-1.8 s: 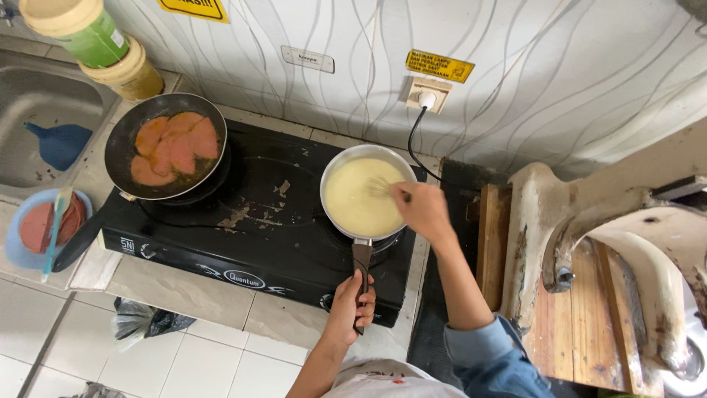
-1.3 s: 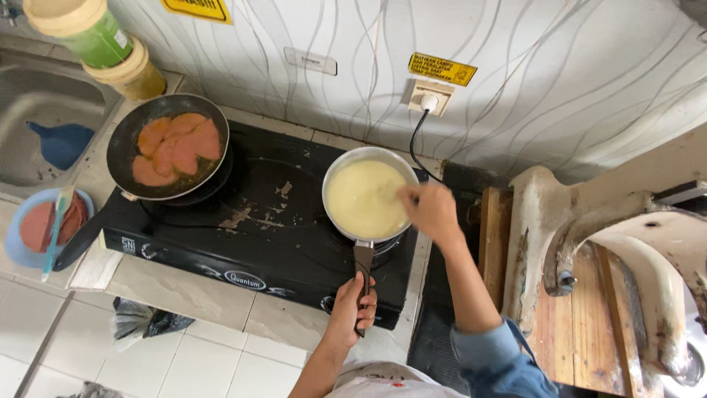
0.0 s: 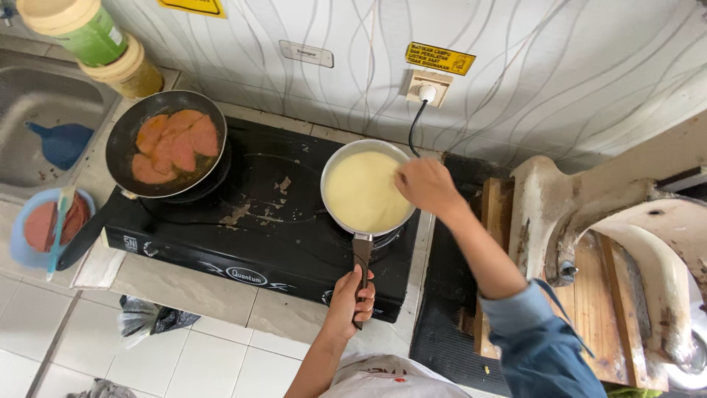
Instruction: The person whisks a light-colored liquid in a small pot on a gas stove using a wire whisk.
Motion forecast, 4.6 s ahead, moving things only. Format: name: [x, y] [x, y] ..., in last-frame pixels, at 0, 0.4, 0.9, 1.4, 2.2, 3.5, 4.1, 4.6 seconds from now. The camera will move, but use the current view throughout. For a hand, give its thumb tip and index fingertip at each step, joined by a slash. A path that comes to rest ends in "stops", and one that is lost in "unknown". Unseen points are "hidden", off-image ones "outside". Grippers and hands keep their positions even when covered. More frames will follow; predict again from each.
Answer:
metal wire whisk: [398, 180] [356, 201] [349, 168] [399, 180] [382, 172] [365, 184] [375, 189] [340, 191]
right hand: [398, 182]/[409, 191] [345, 201]/[349, 205] [340, 158]/[343, 164] [383, 177]/[390, 183] [369, 177]/[376, 185] [350, 190]/[356, 198] [361, 196]/[363, 204] [335, 192]/[333, 193]

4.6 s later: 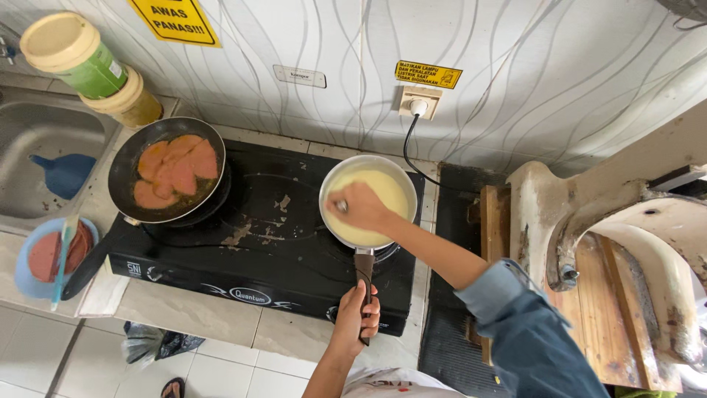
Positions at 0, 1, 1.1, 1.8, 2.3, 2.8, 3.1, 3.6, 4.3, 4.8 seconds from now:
metal wire whisk: [340, 206] [371, 192] [374, 201] [372, 196] [378, 185] [366, 177] [370, 217] [382, 191] [364, 198] [368, 203]
right hand: [335, 206]/[334, 208] [360, 196]/[362, 197] [363, 206]/[364, 207] [362, 197]/[368, 202] [363, 191]/[367, 192] [357, 176]/[365, 177] [354, 230]/[357, 234] [365, 202]/[367, 200] [353, 201]/[357, 203] [355, 203]/[359, 209]

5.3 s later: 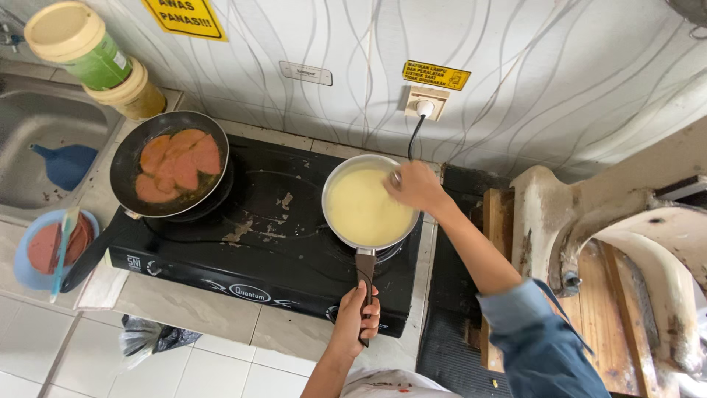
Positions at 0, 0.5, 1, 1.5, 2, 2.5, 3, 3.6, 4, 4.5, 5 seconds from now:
metal wire whisk: [394, 179] [396, 195] [387, 189] [373, 196] [374, 193] [370, 200] [374, 198] [362, 170] [401, 192] [385, 188] [369, 199]
right hand: [382, 186]/[387, 192] [381, 204]/[384, 206] [376, 194]/[386, 204] [359, 207]/[363, 207] [357, 205]/[359, 202] [353, 209]/[359, 216] [354, 202]/[359, 211] [352, 169]/[356, 171] [387, 200]/[394, 203] [369, 195]/[374, 199] [358, 200]/[362, 203]

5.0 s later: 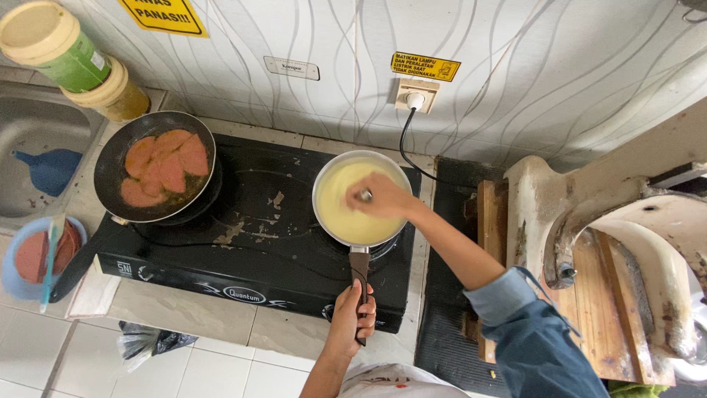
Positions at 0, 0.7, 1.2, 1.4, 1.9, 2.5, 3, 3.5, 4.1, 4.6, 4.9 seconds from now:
metal wire whisk: [363, 197] [373, 185] [372, 191] [369, 193] [381, 165] [379, 187] [377, 206] [384, 184] [382, 170] [371, 196] [367, 190]
right hand: [353, 197]/[356, 200] [353, 192]/[355, 192] [358, 187]/[363, 195] [356, 192]/[357, 194] [366, 164]/[368, 170] [367, 195]/[377, 195] [361, 217]/[365, 219] [367, 194]/[370, 199] [364, 186]/[368, 184] [361, 199]/[364, 203] [355, 192]/[356, 193]

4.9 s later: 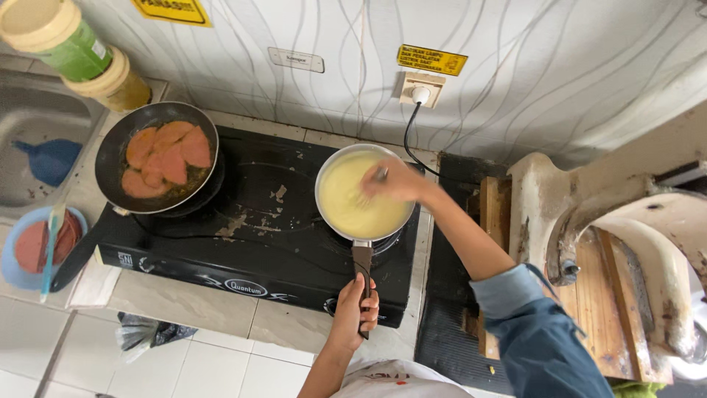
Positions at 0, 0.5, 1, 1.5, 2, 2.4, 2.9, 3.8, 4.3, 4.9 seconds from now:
metal wire whisk: [372, 184] [357, 190] [373, 163] [382, 199] [388, 177] [379, 185] [377, 164] [391, 165] [386, 184] [372, 183]
right hand: [360, 185]/[361, 187] [346, 191]/[346, 188] [351, 173]/[351, 177] [372, 208]/[372, 205] [374, 187]/[378, 187] [366, 189]/[362, 190] [357, 178]/[360, 178] [371, 185]/[373, 183] [369, 190]/[375, 192] [366, 155]/[372, 181]

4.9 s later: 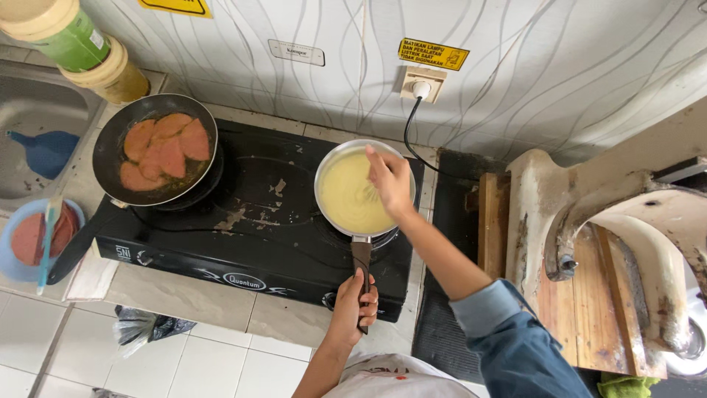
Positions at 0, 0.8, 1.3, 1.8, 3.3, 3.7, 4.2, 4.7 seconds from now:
metal wire whisk: [370, 180] [358, 185] [365, 173] [371, 167] [384, 168] [377, 186] [386, 166] [358, 176]
right hand: [364, 152]/[370, 178] [372, 137]/[376, 158] [385, 119]/[391, 144] [386, 112]/[392, 143] [377, 123]/[389, 147] [378, 133]/[373, 152] [379, 122]/[380, 142] [374, 136]/[379, 156]

